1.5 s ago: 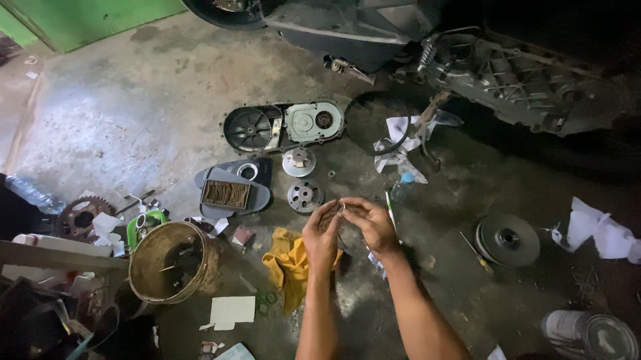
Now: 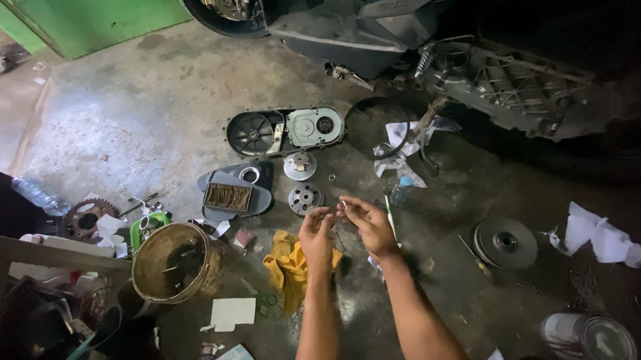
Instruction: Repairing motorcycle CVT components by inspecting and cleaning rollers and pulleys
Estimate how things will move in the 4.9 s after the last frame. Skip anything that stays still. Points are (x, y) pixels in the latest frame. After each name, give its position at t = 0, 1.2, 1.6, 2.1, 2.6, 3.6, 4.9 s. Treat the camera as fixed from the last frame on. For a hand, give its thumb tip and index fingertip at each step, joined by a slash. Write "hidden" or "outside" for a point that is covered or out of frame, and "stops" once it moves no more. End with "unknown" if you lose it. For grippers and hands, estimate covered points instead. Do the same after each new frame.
metal variator ramp plate: (299, 164) (299, 164) (299, 164) (299, 164) (298, 155) (312, 151) (319, 197)
small dark slider piece: (342, 205) (333, 175) (340, 174) (337, 179) (344, 182) (343, 153) (344, 190)
left hand: (331, 215)/(326, 210) (312, 177)/(312, 179) (325, 171)/(324, 172) (304, 172)/(300, 172) (307, 162)/(295, 153) (319, 157)/(306, 150) (322, 204)/(317, 196)
right hand: (347, 209)/(342, 199) (340, 173)/(340, 169) (342, 173)/(341, 173) (341, 178)/(340, 175) (346, 180)/(345, 179) (345, 155)/(349, 149) (352, 197)/(349, 184)

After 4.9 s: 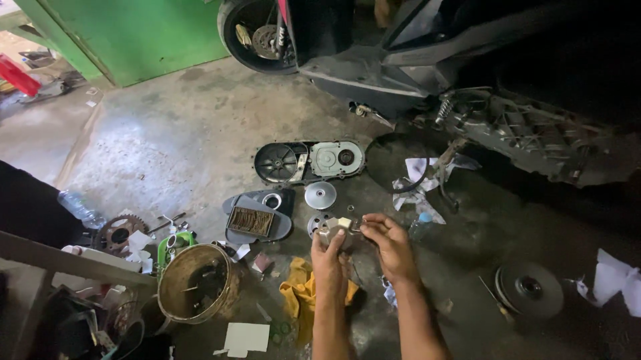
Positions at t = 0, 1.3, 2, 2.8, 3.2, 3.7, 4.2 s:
metal variator ramp plate: (335, 230) (350, 247) (347, 251) (343, 252) (346, 236) (348, 237) (350, 241)
small dark slider piece: (361, 224) (350, 231) (346, 234) (343, 237) (345, 219) (346, 218) (347, 224)
left hand: (338, 236)/(334, 228) (338, 239)/(346, 227) (333, 233)/(338, 227) (335, 232)/(335, 227) (327, 225)/(330, 212) (344, 225)/(338, 209) (339, 229)/(338, 219)
right hand: (367, 231)/(365, 219) (358, 228)/(355, 222) (347, 229)/(348, 228) (346, 234)/(349, 232) (352, 222)/(349, 213) (357, 219)/(354, 213) (361, 220)/(350, 216)

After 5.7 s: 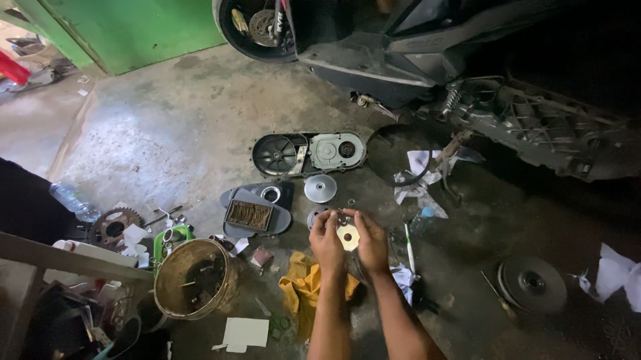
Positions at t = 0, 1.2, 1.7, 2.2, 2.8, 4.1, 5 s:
metal variator ramp plate: (348, 236) (353, 240) (351, 238) (341, 228) (339, 232) (355, 243) (345, 220)
left hand: (335, 217)/(338, 213) (327, 218)/(323, 207) (325, 216)/(324, 206) (318, 213)/(333, 215) (319, 211)/(330, 221) (356, 233)/(355, 224) (341, 223)/(338, 213)
right hand: (355, 213)/(342, 210) (361, 216)/(348, 219) (362, 215)/(349, 214) (350, 222)/(348, 216) (351, 227)/(340, 238) (353, 247)/(356, 241) (362, 222)/(357, 215)

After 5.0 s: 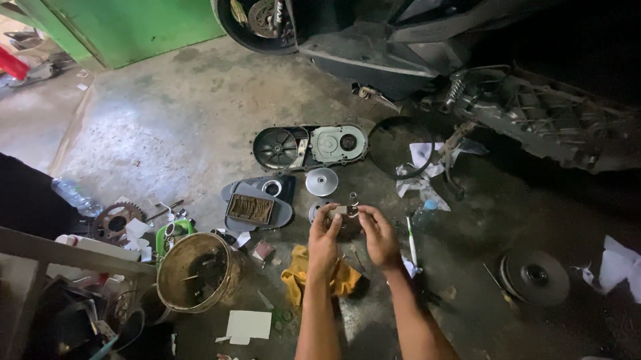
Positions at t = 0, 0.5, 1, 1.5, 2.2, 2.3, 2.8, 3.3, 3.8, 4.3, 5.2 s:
metal variator ramp plate: (345, 213) (347, 219) (347, 230) (345, 236) (343, 239) (342, 239) (342, 227) (343, 229) (345, 233) (338, 273) (339, 274)
small dark slider piece: (354, 210) (356, 216) (354, 220) (352, 225) (350, 231) (349, 231) hidden hidden hidden hidden hidden
left hand: (340, 216)/(337, 206) (343, 222)/(341, 211) (341, 223)/(341, 212) (337, 227)/(337, 216) (339, 231)/(342, 222) (338, 232)/(341, 222) (335, 225)/(334, 215) (332, 226)/(325, 218) (336, 237)/(331, 231) (308, 262)/(310, 260) (367, 257)/(365, 255)
right hand: (361, 215)/(357, 208) (363, 215)/(361, 212) (360, 218)/(358, 217) (357, 229)/(355, 224) (357, 235)/(354, 234) (355, 235)/(352, 234) (356, 227)/(353, 218) (357, 231)/(359, 225) (358, 239)/(363, 231) (349, 279)/(350, 271) (399, 264)/(399, 261)

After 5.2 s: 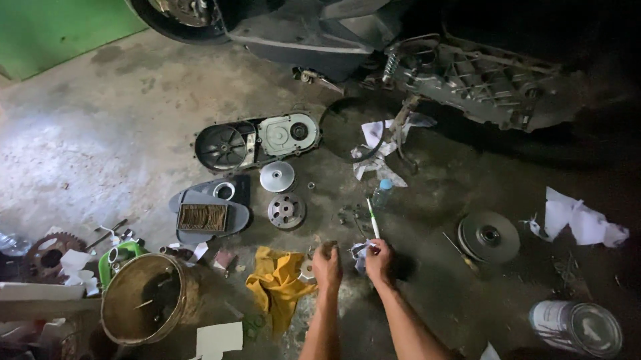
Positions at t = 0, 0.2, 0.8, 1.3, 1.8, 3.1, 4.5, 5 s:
small dark slider piece: hidden hidden hidden hidden hidden (349, 231) (331, 216) (328, 218)
left hand: (336, 246)/(334, 245) (345, 246)/(343, 244) (334, 238)/(334, 235) (342, 218)/(344, 213) (344, 223)/(347, 216) (326, 226)/(324, 222) (324, 217)/(325, 214) (321, 215)/(322, 216)
right hand: (370, 247)/(370, 243) (371, 242)/(369, 243) (367, 242)/(368, 243) (367, 242)/(368, 241) (364, 239)/(364, 236) (358, 247)/(353, 238) (337, 219)/(336, 214) (335, 222)/(334, 218)

